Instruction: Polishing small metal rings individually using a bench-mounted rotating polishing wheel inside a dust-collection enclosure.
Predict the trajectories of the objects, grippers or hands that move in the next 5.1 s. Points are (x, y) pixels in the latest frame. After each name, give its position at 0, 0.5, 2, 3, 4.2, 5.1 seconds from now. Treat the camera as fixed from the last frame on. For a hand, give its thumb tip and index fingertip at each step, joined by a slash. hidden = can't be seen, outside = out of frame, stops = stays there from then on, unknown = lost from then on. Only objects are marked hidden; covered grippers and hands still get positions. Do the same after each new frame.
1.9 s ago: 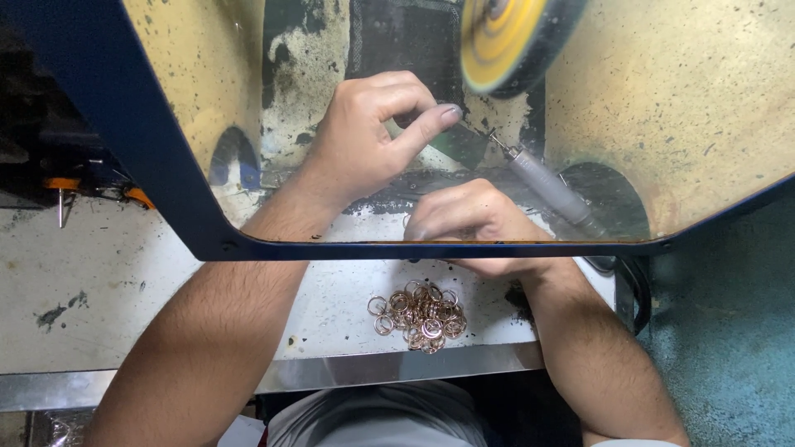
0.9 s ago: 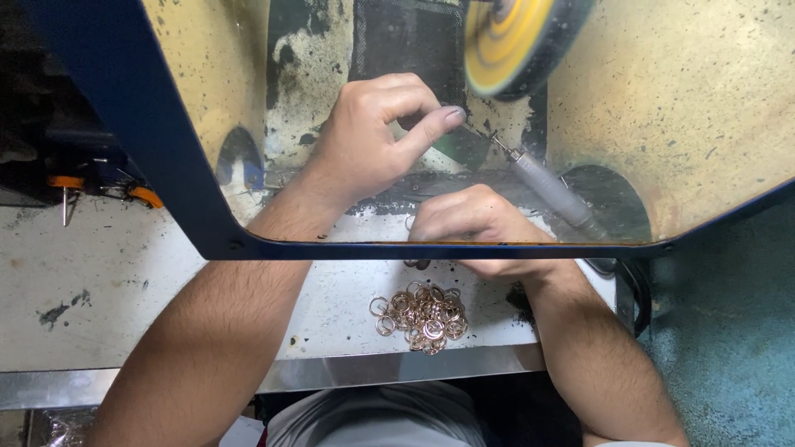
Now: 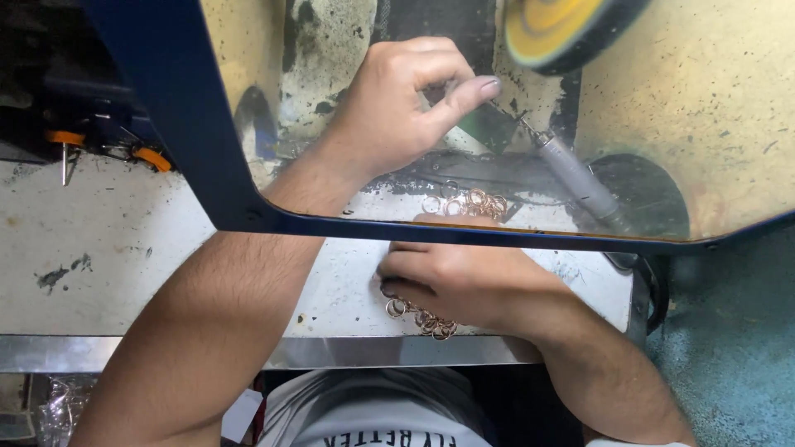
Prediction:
small metal ring: hidden (383, 253) (499, 112) (518, 104) (528, 88) (500, 103)
left hand: (498, 87)/(473, 103) (496, 84)/(477, 101) (496, 112)/(500, 123) (515, 102)/(521, 114) (520, 81)/(529, 86) (500, 106)/(500, 99)
right hand: (383, 281)/(381, 276) (390, 268)/(399, 252) (493, 124)/(494, 106) (508, 127)/(514, 113) (511, 98)/(512, 99) (491, 117)/(514, 85)

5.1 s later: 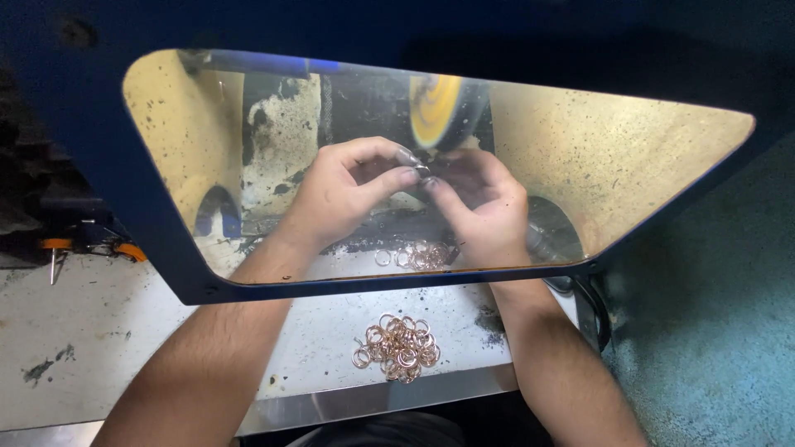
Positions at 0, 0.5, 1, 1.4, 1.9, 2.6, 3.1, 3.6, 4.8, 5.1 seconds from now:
small metal ring: (422, 171) (430, 160) (429, 155) (433, 158) (424, 161) (431, 181) (424, 156) (423, 153) (422, 158) (428, 159)
left hand: (420, 175)/(421, 168) (428, 163)/(427, 158) (426, 157)/(430, 156) (429, 155)/(438, 158) (422, 156)/(430, 157) (424, 187)/(422, 173) (421, 155)/(422, 150) (419, 152)/(419, 152) (419, 159)/(415, 166) (425, 163)/(422, 169)
right hand: (418, 182)/(433, 155) (433, 169)/(426, 169) (431, 161)/(427, 164) (429, 167)/(430, 163) (415, 170)/(417, 162) (439, 180)/(437, 171) (430, 157)/(423, 159) (428, 157)/(420, 158) (426, 157)/(414, 164) (432, 159)/(420, 165)

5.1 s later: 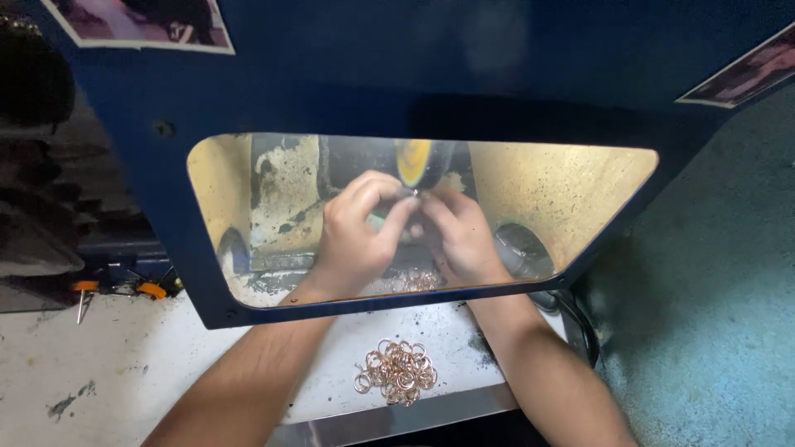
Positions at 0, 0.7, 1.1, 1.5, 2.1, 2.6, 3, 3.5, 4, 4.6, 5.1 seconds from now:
small metal ring: (415, 194) (425, 208) (412, 190) (418, 209) (419, 199) (418, 197) (435, 216) (422, 218) (413, 191) stops
left hand: (412, 198)/(409, 202) (422, 215)/(422, 211) (406, 189)/(409, 191) (408, 203)/(413, 200) (412, 202)/(413, 199) (413, 200)/(413, 197) (429, 230)/(437, 228) (416, 216)/(409, 198) (415, 195)/(418, 191) (408, 193)/(409, 190) (407, 196)/(405, 194)
right hand: (419, 194)/(410, 200) (429, 206)/(424, 201) (412, 188)/(407, 194) (419, 216)/(422, 208) (416, 198)/(417, 193) (417, 200)/(419, 192) (427, 226)/(433, 218) (423, 222)/(424, 215) (409, 194)/(405, 192) (408, 190)/(405, 183) (408, 199)/(400, 197)

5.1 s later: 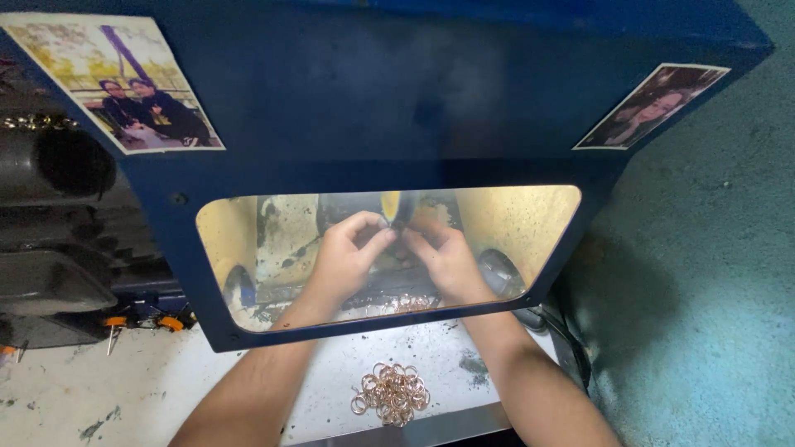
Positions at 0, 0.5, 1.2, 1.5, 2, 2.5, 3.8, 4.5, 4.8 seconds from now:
right hand: (393, 232)/(388, 230) (399, 231)/(394, 224) (394, 231)/(391, 225) (399, 233)/(398, 229) (399, 227)/(390, 231) (399, 226)/(391, 230) (394, 232)/(391, 227) (399, 243)/(407, 224) (402, 228)/(398, 226)

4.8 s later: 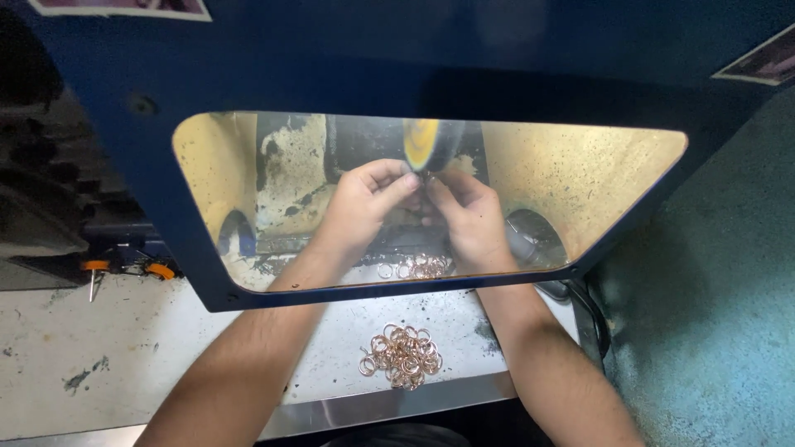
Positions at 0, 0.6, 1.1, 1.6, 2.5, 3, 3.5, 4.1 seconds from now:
small metal ring: (421, 176) (420, 177) (421, 179) (423, 186) (425, 177) (428, 179) (420, 175) (396, 176)
left hand: (425, 179)/(429, 178) (418, 176)/(423, 175) (419, 185)/(416, 187) (417, 193)/(416, 193) (427, 182)/(423, 182) (424, 180)/(426, 182) (427, 181)/(427, 187) (400, 183)/(396, 183)
right hand: (424, 179)/(418, 177) (416, 184)/(414, 178) (426, 183)/(421, 182) (428, 186)/(428, 179) (428, 182)/(421, 182) (427, 187)/(423, 177) (428, 182)/(422, 177) (404, 210)/(402, 188)

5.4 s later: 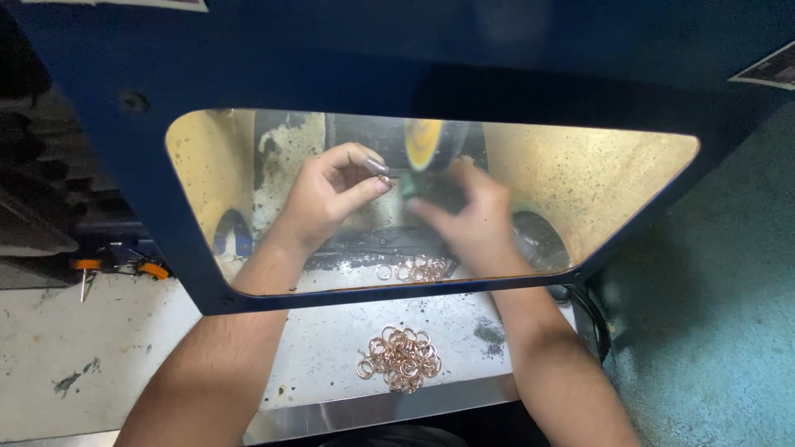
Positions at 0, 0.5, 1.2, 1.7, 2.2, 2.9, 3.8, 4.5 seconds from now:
small metal ring: (386, 179) (407, 186) (411, 187) (423, 180) stops
green polishing compound bar: (420, 187) (409, 212) stops
left hand: (389, 182)/(387, 174) (404, 188)/(401, 188) (410, 180)/(414, 177) (416, 184)/(420, 181) (418, 184)/(421, 182) (410, 182)/(414, 182) stops
right hand: (405, 198)/(429, 173) (411, 200)/(414, 185) (411, 202)/(416, 191) (425, 179)/(424, 171) (426, 180)/(424, 173) stops

